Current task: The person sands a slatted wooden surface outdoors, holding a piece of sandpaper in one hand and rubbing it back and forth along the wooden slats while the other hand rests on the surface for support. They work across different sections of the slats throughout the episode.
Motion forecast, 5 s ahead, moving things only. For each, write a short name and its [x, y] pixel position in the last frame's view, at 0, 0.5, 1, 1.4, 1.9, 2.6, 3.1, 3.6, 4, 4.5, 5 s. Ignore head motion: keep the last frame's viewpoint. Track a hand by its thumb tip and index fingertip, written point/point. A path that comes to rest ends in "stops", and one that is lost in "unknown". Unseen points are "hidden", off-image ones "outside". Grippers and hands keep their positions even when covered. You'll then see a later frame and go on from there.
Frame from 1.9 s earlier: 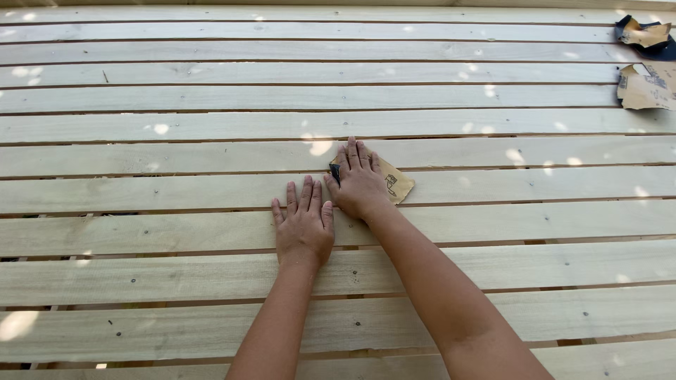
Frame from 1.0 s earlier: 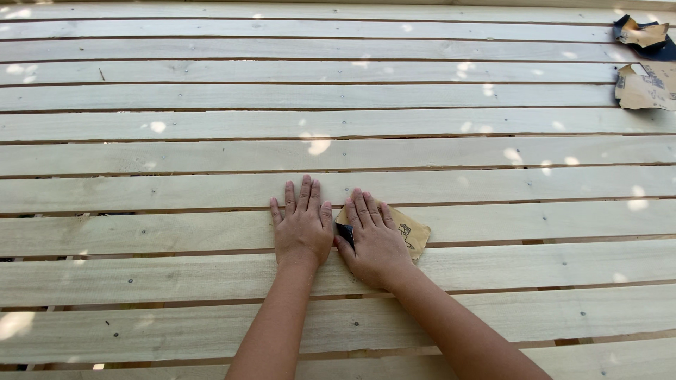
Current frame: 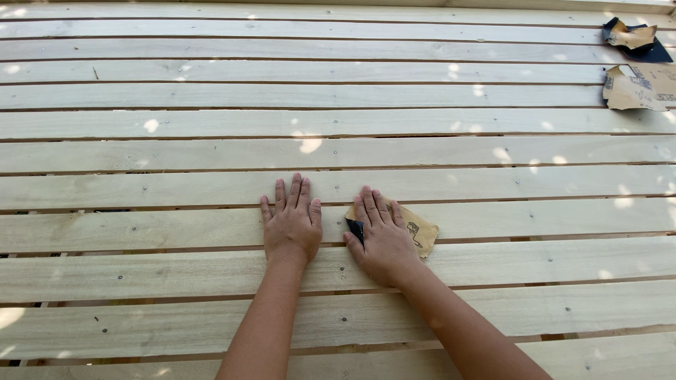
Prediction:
tan and black sandpaper sheet: [394, 229] [387, 195] [374, 174] [372, 197] [373, 223] [371, 190] [380, 207] [411, 240] [455, 204] [368, 200] [502, 208]
left hand: [317, 202]/[304, 177] [316, 202]/[303, 179] [317, 201]/[305, 178] [319, 203]/[307, 180] [320, 202]/[308, 180] [318, 201]/[305, 178] [315, 202]/[303, 179] [336, 209]/[319, 182] [342, 206]/[325, 180] [330, 197]/[309, 179] [333, 199]/[310, 181]
right hand: [346, 232]/[360, 193] [340, 192]/[358, 159] [327, 167]/[346, 139] [323, 191]/[344, 157] [326, 223]/[338, 189] [322, 187]/[340, 154] [332, 208]/[348, 173] [364, 239]/[378, 203] [410, 189]/[429, 162] [324, 190]/[343, 156] [463, 173]/[498, 160]

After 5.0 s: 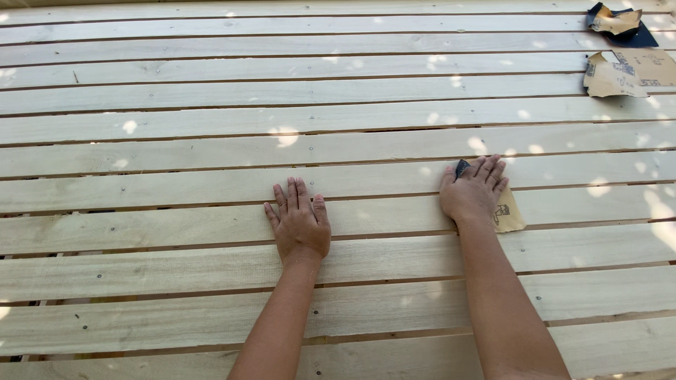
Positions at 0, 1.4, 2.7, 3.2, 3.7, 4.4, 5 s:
tan and black sandpaper sheet: [488, 201] [504, 202] [398, 196] [386, 196] [511, 199] [498, 204] [413, 200]
right hand: [448, 166]/[484, 153] [461, 166]/[494, 152] [354, 188]/[377, 158] [343, 184]/[370, 158] [469, 167]/[503, 152] [448, 175]/[482, 156] [364, 176]/[398, 151]

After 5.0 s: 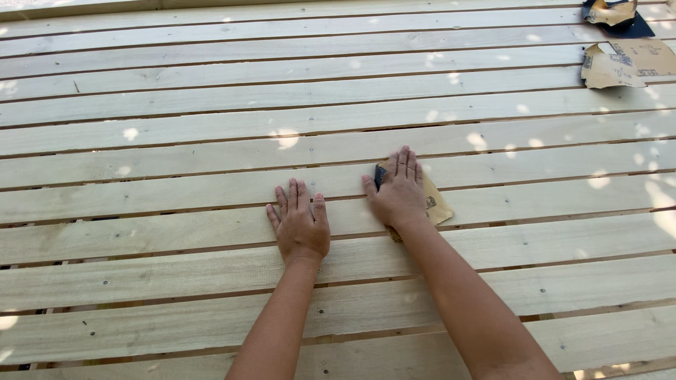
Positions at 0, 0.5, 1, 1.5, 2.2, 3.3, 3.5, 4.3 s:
tan and black sandpaper sheet: [414, 197] [371, 202] [514, 199] [380, 200] [359, 200] [510, 194] [449, 192] [470, 200]
right hand: [365, 175]/[398, 148] [331, 181]/[355, 149] [473, 159]/[517, 146] [334, 195]/[360, 163] [313, 195]/[339, 161] [468, 156]/[504, 143] [409, 163]/[445, 146] [430, 170]/[467, 155]

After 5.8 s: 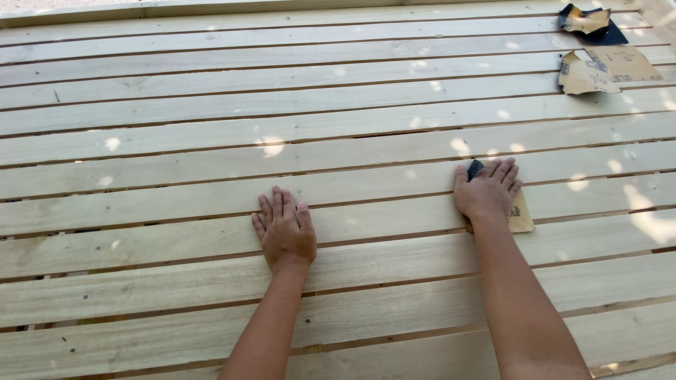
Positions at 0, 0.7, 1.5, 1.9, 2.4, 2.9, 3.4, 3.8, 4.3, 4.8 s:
tan and black sandpaper sheet: [499, 201] [519, 204] [523, 209] [342, 212] [531, 234] [400, 257] [424, 253] [465, 254] [357, 263] [551, 261]
left hand: [301, 205]/[281, 190] [303, 206]/[284, 191] [304, 204]/[284, 190] [299, 203]/[282, 189] [303, 202]/[284, 185] [289, 244]/[266, 218] stops
right hand: [459, 165]/[502, 155] [480, 165]/[520, 155] [484, 169]/[520, 157] [299, 196]/[319, 160] [493, 194]/[533, 186] [354, 243]/[376, 209] [377, 227]/[398, 200] [419, 224]/[454, 199] [312, 244]/[342, 213] [512, 216]/[554, 206]

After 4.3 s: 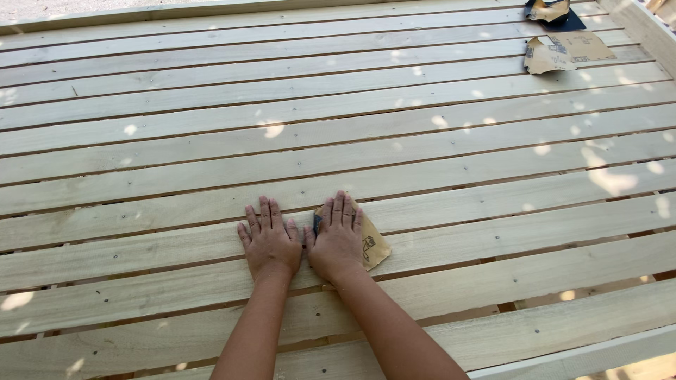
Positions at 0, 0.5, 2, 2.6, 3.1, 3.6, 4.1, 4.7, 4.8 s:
tan and black sandpaper sheet: [353, 237] [527, 228] [493, 225] [354, 236] [479, 216] [432, 209] [372, 205] [504, 204] [460, 198]
right hand: [311, 221]/[337, 193] [491, 189]/[528, 179] [451, 194]/[485, 178] [308, 231]/[330, 198] [444, 184]/[480, 172] [389, 188]/[417, 165] [329, 190]/[358, 164] [468, 169]/[508, 161] [421, 168]/[459, 155]

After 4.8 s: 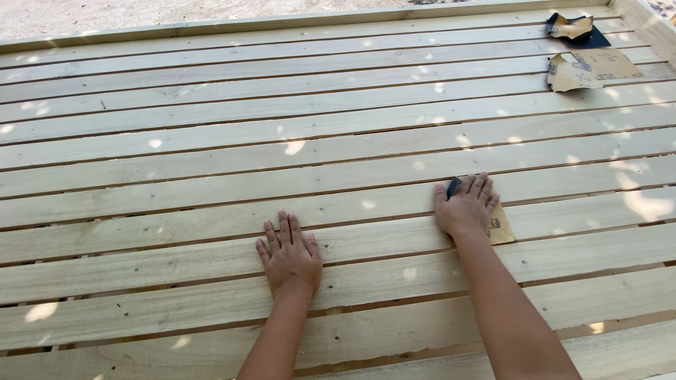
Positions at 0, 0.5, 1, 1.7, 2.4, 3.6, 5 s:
tan and black sandpaper sheet: [478, 214] [456, 216] [387, 221] [477, 240] [565, 273] [381, 285] [574, 292]
left hand: [310, 236]/[288, 213] [308, 236]/[289, 213] [308, 234]/[288, 212] [306, 233]/[287, 211] [312, 264]/[289, 237] stops
right hand: [438, 183]/[477, 171] [413, 194]/[442, 171] [340, 205]/[368, 179] [432, 208]/[472, 193] [524, 229]/[562, 218] [331, 276]/[361, 242] [531, 240]/[580, 234]

